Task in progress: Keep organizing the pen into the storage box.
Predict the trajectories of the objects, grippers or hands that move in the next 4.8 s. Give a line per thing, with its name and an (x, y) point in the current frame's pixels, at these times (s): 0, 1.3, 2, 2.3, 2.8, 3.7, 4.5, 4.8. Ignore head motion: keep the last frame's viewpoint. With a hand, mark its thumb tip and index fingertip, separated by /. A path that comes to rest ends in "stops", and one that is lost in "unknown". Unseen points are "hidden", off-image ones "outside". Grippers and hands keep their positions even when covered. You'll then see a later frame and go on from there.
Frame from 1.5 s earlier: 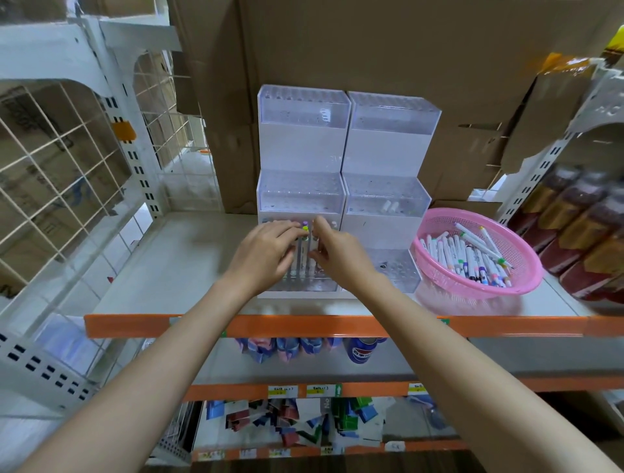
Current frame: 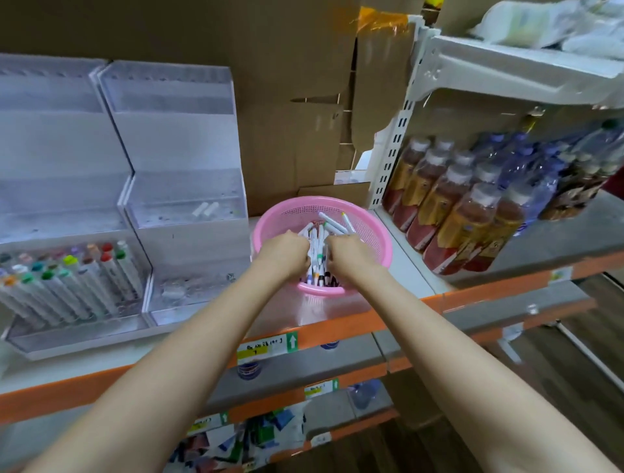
white marker with peach cap: hidden (309, 227) (303, 211) (276, 207) (141, 240) (71, 247) (79, 267) (85, 283)
white marker with black cap: hidden (323, 245) (319, 224) (299, 223) (185, 243) (104, 249) (114, 255) (114, 257)
left hand: (299, 255)/(298, 256) (308, 249)/(308, 239) (308, 226)/(306, 187) (283, 224)/(275, 179) (149, 251)/(135, 194) (83, 252)/(60, 205) (84, 250)/(71, 230) (88, 257)/(73, 251)
right hand: (339, 254)/(333, 254) (324, 249)/(321, 232) (315, 232)/(314, 215) (296, 231)/(295, 215) (178, 252)/(184, 234) (92, 254)/(106, 240) (106, 263)/(117, 246) (105, 265)/(116, 247)

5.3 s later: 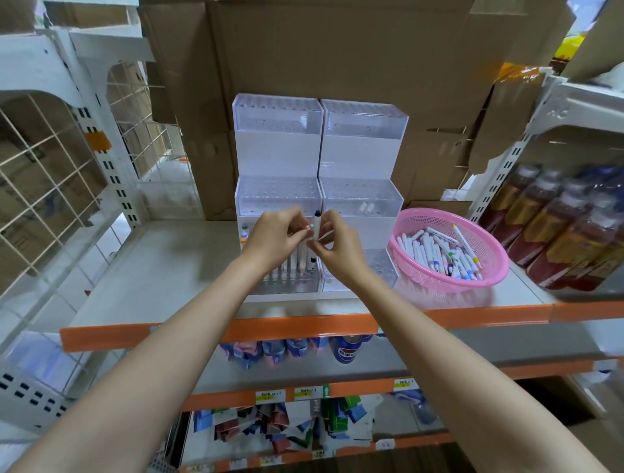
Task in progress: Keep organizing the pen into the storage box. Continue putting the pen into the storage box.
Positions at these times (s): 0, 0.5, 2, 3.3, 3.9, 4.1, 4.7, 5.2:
white marker with black cap: (316, 234) (317, 236) hidden hidden (316, 254) stops
left hand: (308, 230)/(305, 227) (302, 241)/(299, 236) (290, 258)/(300, 235) (323, 255)/(326, 231) (444, 254)/(445, 236) (446, 247)/(441, 236) (432, 249)/(428, 245) (438, 236)/(441, 215)
right hand: (308, 238)/(321, 226) (310, 240)/(322, 228) (314, 240)/(309, 223) (345, 263)/(348, 237) (454, 251)/(456, 231) (461, 252)/(465, 229) (446, 251)/(457, 245) (449, 251)/(456, 243)

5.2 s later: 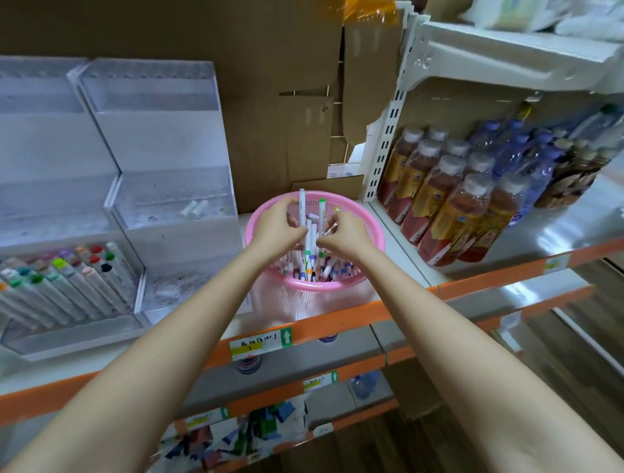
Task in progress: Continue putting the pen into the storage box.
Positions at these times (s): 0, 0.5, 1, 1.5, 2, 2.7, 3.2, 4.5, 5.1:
white marker with gray cap: (302, 212) (260, 213) (81, 248) outside outside outside outside hidden hidden
white marker with green cap: (322, 221) (278, 217) (127, 248) (45, 269) (17, 281) (9, 285) (12, 285) (13, 316) (22, 317)
left hand: (301, 230)/(305, 202) (260, 232)/(258, 177) (80, 264)/(56, 209) outside outside outside outside outside outside
right hand: (321, 244)/(327, 233) (280, 242)/(272, 205) (122, 280)/(121, 249) (38, 292)/(27, 273) (2, 306)/outside outside outside outside (16, 311)/(6, 284)

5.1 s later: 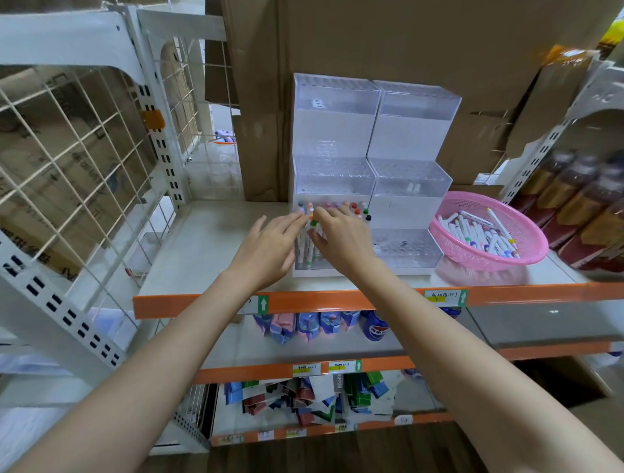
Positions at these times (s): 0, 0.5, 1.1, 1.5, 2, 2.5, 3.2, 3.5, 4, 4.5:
white marker with pink cap: hidden hidden hidden hidden hidden hidden (485, 203) (483, 185) (411, 194) (336, 199)
white marker with light pink cap: hidden hidden hidden hidden hidden hidden (496, 212) (500, 192) (435, 200) (365, 205)
left hand: (291, 246)/(303, 212) (303, 236)/(312, 205) (441, 226)/(444, 208) (480, 230)/(476, 224) (456, 230)/(455, 231) (465, 237)/(468, 236) (488, 210)/(492, 182) (482, 194)/(491, 163) (414, 195)/(417, 161) (340, 201)/(338, 169)
right hand: (315, 235)/(318, 217) (320, 230)/(321, 213) (445, 225)/(445, 213) (504, 236)/(496, 225) (487, 239)/(481, 233) (487, 243)/(476, 234) (496, 220)/(498, 190) (494, 204)/(502, 171) (431, 207)/(438, 172) (361, 210)/(364, 177)

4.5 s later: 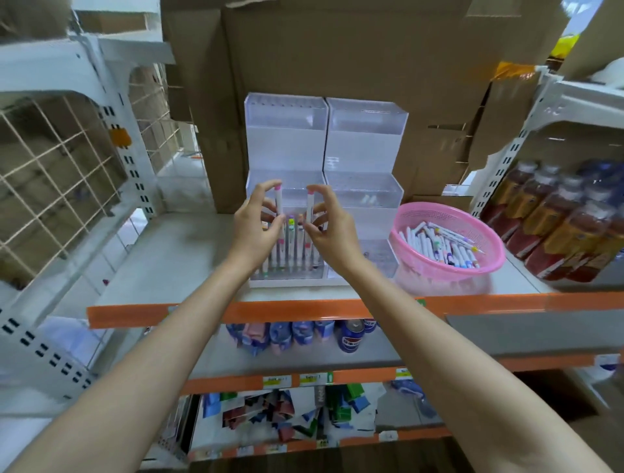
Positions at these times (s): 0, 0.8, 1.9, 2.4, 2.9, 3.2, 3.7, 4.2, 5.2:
white marker with pink cap: (279, 212) (273, 216) (273, 237) (272, 241) (271, 247) (272, 253) stops
white marker with light pink cap: (309, 216) (287, 222) (284, 232) (282, 234) (283, 236) (281, 240) (282, 246) (281, 253) hidden
left hand: (283, 213)/(279, 182) (278, 216)/(273, 188) (273, 232)/(271, 214) (272, 231)/(269, 219) (269, 232)/(269, 228) (269, 241)/(270, 237) (266, 242)/(269, 231) (258, 242)/(269, 229) (311, 240)/(310, 217)
right hand: (306, 221)/(306, 190) (284, 227)/(287, 196) (284, 230)/(283, 207) (284, 232)/(282, 208) (283, 235)/(282, 211) (281, 237)/(282, 215) (282, 239)/(283, 217) (279, 246)/(283, 228) (317, 243)/(318, 222)

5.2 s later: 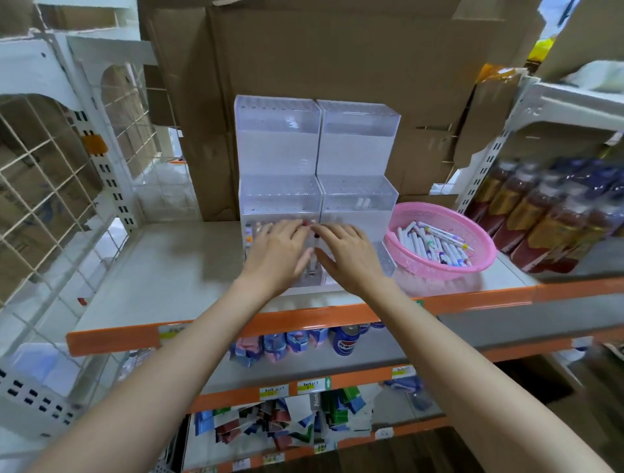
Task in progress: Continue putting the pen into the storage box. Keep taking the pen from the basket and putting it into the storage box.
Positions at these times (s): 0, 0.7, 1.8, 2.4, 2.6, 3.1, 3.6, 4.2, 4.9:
white marker with dark red tip: hidden hidden hidden hidden (414, 228) (422, 212) (385, 209) (305, 217) (290, 236)
white marker with teal cap: hidden hidden hidden hidden (425, 229) (444, 219) (400, 209) (319, 213) (302, 230)
left hand: (310, 248)/(307, 224) (426, 235)/(423, 231) (423, 246)/(415, 242) (416, 243)/(414, 245) (417, 237)/(412, 240) (430, 221)/(425, 190) (390, 210)/(389, 178) (311, 221)/(310, 190) (293, 232)/(296, 211)
right hand: (315, 250)/(315, 228) (437, 237)/(433, 229) (430, 240)/(434, 241) (426, 245)/(434, 244) (428, 239)/(431, 245) (440, 233)/(442, 199) (397, 219)/(403, 179) (314, 225)/(318, 182) (298, 235)/(301, 212)

